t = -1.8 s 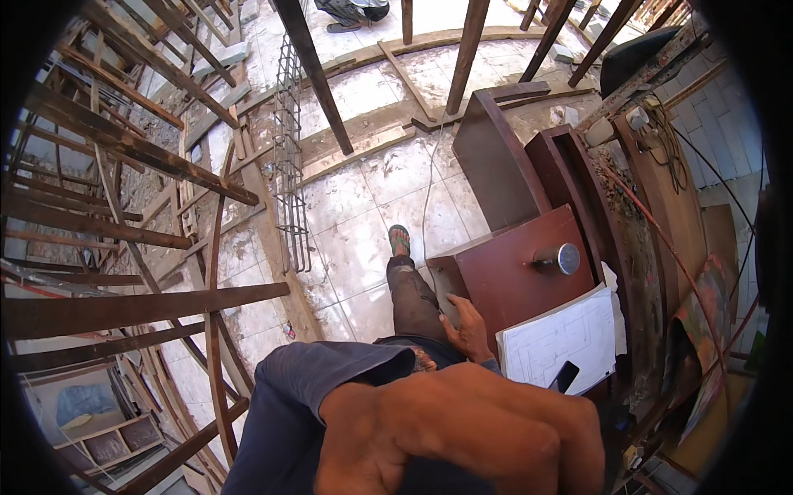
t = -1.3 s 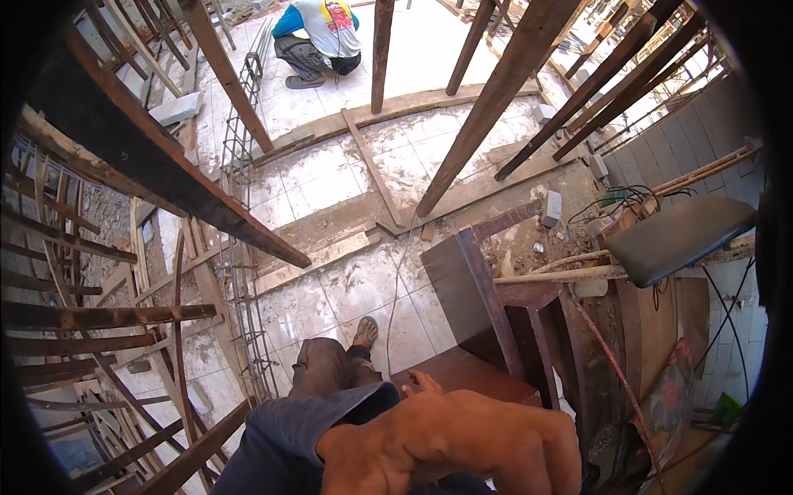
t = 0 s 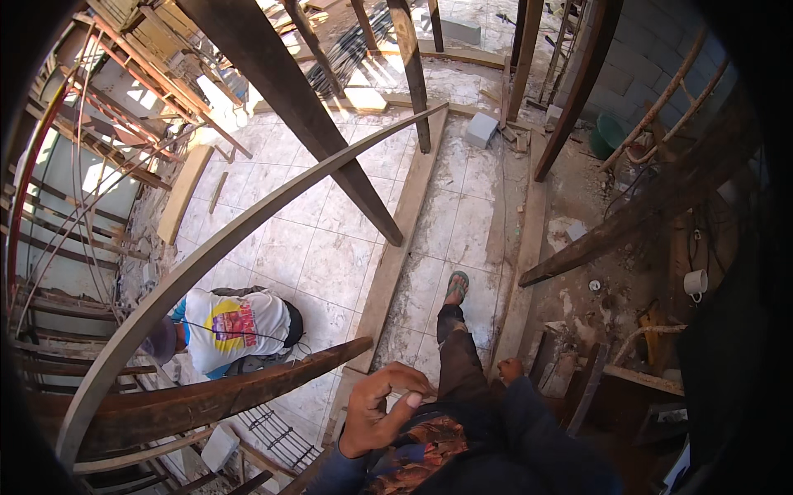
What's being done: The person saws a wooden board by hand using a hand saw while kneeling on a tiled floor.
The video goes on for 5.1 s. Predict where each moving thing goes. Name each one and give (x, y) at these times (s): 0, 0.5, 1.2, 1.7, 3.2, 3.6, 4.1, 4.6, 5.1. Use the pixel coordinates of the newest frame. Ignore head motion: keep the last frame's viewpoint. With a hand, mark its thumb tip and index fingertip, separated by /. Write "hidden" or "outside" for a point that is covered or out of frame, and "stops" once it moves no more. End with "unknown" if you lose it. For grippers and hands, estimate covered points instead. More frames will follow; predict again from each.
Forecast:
left hand: (418, 394)/(423, 391) (460, 155)/(462, 147) (460, 32)/(458, 33) (450, 15)/(448, 18) outside outside outside outside outside
right hand: (498, 363)/(499, 365) (530, 228)/(531, 230) (512, 76)/(513, 76) (502, 32)/(503, 34) outside outside outside outside outside

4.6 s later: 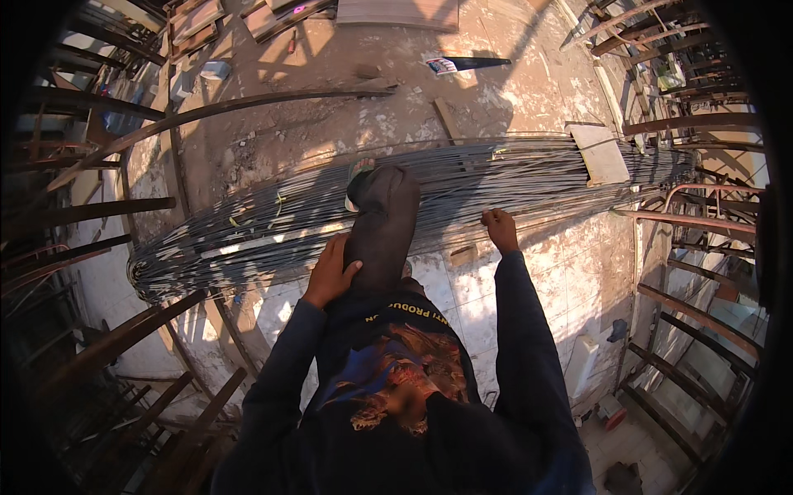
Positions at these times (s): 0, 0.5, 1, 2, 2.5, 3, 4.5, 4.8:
hand saw with white handle: (465, 63) (465, 63) (465, 63) (465, 63) (478, 60) (492, 6) outside outside
left hand: (359, 260)/(351, 234) (360, 115)/(351, 135) (351, 59)/(336, 69) (383, 3)/outside (384, 7)/outside (387, 6)/outside outside outside
right hand: (483, 211)/(484, 217) (466, 112)/(466, 119) (456, 69)/(458, 76) (435, 109)/(435, 116) (456, 90)/(455, 95) (493, 26)/(497, 29) (425, 4)/outside (426, 5)/(432, 0)

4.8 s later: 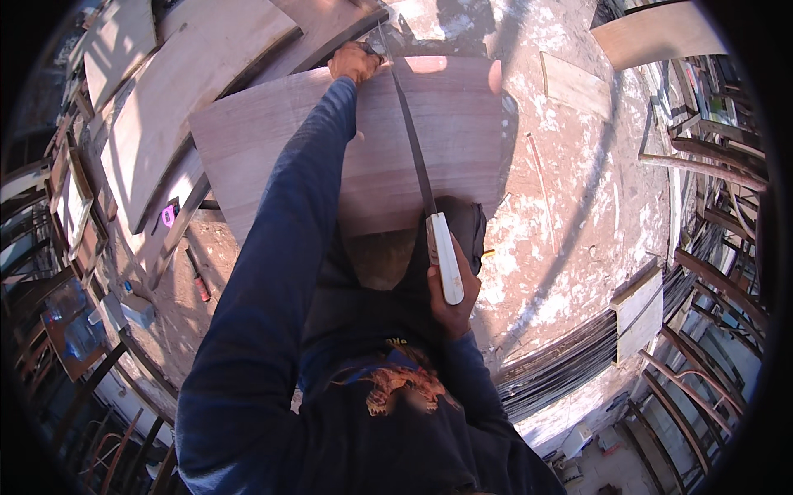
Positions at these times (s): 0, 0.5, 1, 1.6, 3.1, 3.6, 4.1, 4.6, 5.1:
hand saw with white handle: (423, 179) (414, 182) (423, 183) (418, 163) (408, 71) (400, 72) (399, 76) (401, 109) (396, 93)
left hand: (381, 57)/(369, 51) (383, 59)/(368, 52) (389, 53)/(370, 45) (381, 57)/(367, 52) (356, 56)/(328, 77) (356, 57)/(328, 75) (355, 57)/(327, 77) (352, 57)/(325, 76) (341, 53)/(325, 71)
right hand: (435, 270)/(453, 236) (428, 273)/(447, 235) (440, 271)/(457, 231) (434, 248)/(449, 210) (418, 142)/(433, 112) (414, 145)/(428, 114) (414, 150)/(428, 119) (420, 197)/(436, 164) (410, 178)/(426, 144)

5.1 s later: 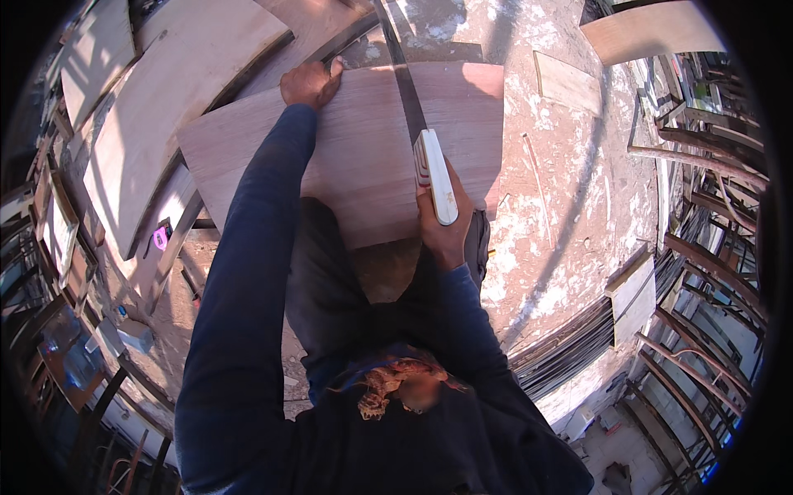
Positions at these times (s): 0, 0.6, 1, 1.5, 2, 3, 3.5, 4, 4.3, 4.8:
hand saw with white handle: (413, 109) (434, 189) (432, 195) (412, 106) (428, 146) (538, 207) (529, 237) (504, 227) (457, 178) (437, 177)
large reddish plywood board: (349, 155) (354, 155) (352, 155) (352, 155) (352, 160) (346, 122) (346, 122) (346, 122) (356, 130) (354, 148)
left hand: (341, 60)/(321, 79) (340, 62)/(323, 77) (340, 64)/(324, 79) (348, 60)/(327, 79) (384, 71)/(352, 84) (317, 308)/(309, 302) (274, 317)/(270, 307) (278, 165)/(273, 146) (347, 104)/(339, 75) (369, 96)/(386, 65)
right hand: (425, 195)/(439, 159) (446, 274)/(462, 239) (436, 283)/(452, 249) (425, 185)/(438, 155) (444, 234)/(459, 203) (537, 232)/(555, 212) (490, 285)/(519, 267) (459, 288)/(496, 267) (454, 260)/(477, 231) (446, 259)/(464, 227)

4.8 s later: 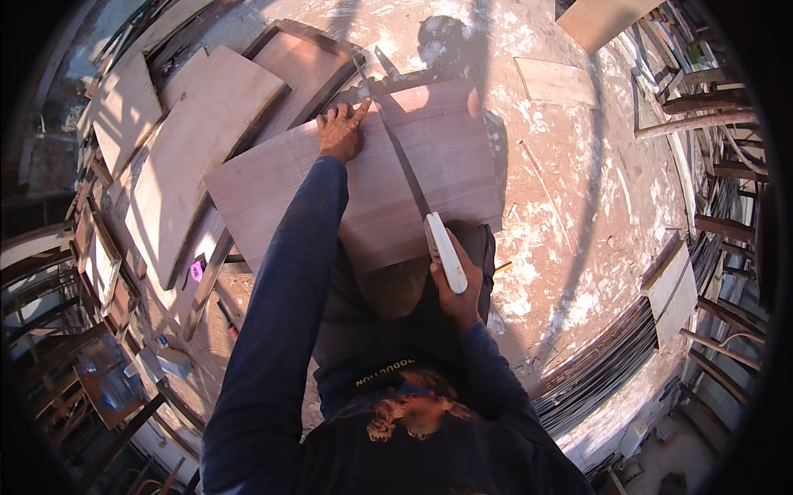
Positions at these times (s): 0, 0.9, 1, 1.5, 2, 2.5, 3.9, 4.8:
hand saw with white handle: (415, 188) (416, 208) (409, 205) (416, 197) (404, 189) (400, 181) (386, 138) (373, 100)
large reddish plywood board: (365, 183) (363, 188) (361, 187) (364, 192) (364, 192) (361, 192) (367, 200) (367, 195)
left hand: (359, 131)/(368, 101) (353, 116)/(347, 95) (344, 109)/(330, 105) (357, 113)/(328, 125) (365, 110)/(335, 124) (363, 108)/(334, 127) (366, 114)/(336, 130) (363, 105)/(338, 120)
right hand: (436, 264)/(449, 230) (436, 292)/(450, 258) (431, 281)/(444, 246) (436, 284)/(448, 249) (420, 261)/(432, 227) (417, 249)/(427, 217) (404, 207)/(414, 175) (398, 163)/(405, 131)

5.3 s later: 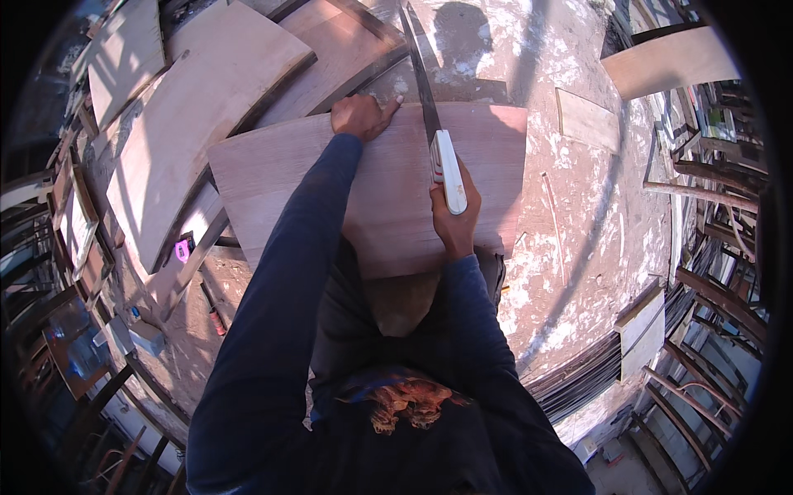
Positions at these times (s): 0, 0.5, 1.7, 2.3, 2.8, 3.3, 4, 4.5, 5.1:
hand saw with white handle: (430, 114) (438, 133) (459, 272) (468, 202) (473, 200) (471, 330) (464, 309) (465, 306) (450, 334)
large reddish plywood board: (378, 189) (381, 184) (384, 207) (381, 224) (384, 204) (394, 213) (379, 224) (382, 218) (384, 215)
left hand: (403, 95)/(369, 112) (386, 90)/(372, 104) (390, 124)/(372, 124) (398, 140)/(375, 129) (411, 133)/(388, 108) (414, 132)/(380, 122) (397, 143)/(369, 126) (388, 138)/(367, 124) (394, 132)/(369, 120)
right hand: (441, 200)/(456, 166) (446, 218)/(461, 183) (457, 342)/(478, 316) (457, 282)/(480, 251) (461, 285)/(486, 258) (458, 393)/(480, 375) (459, 373)/(481, 351) (460, 370)/(480, 348) (445, 390)/(465, 374)

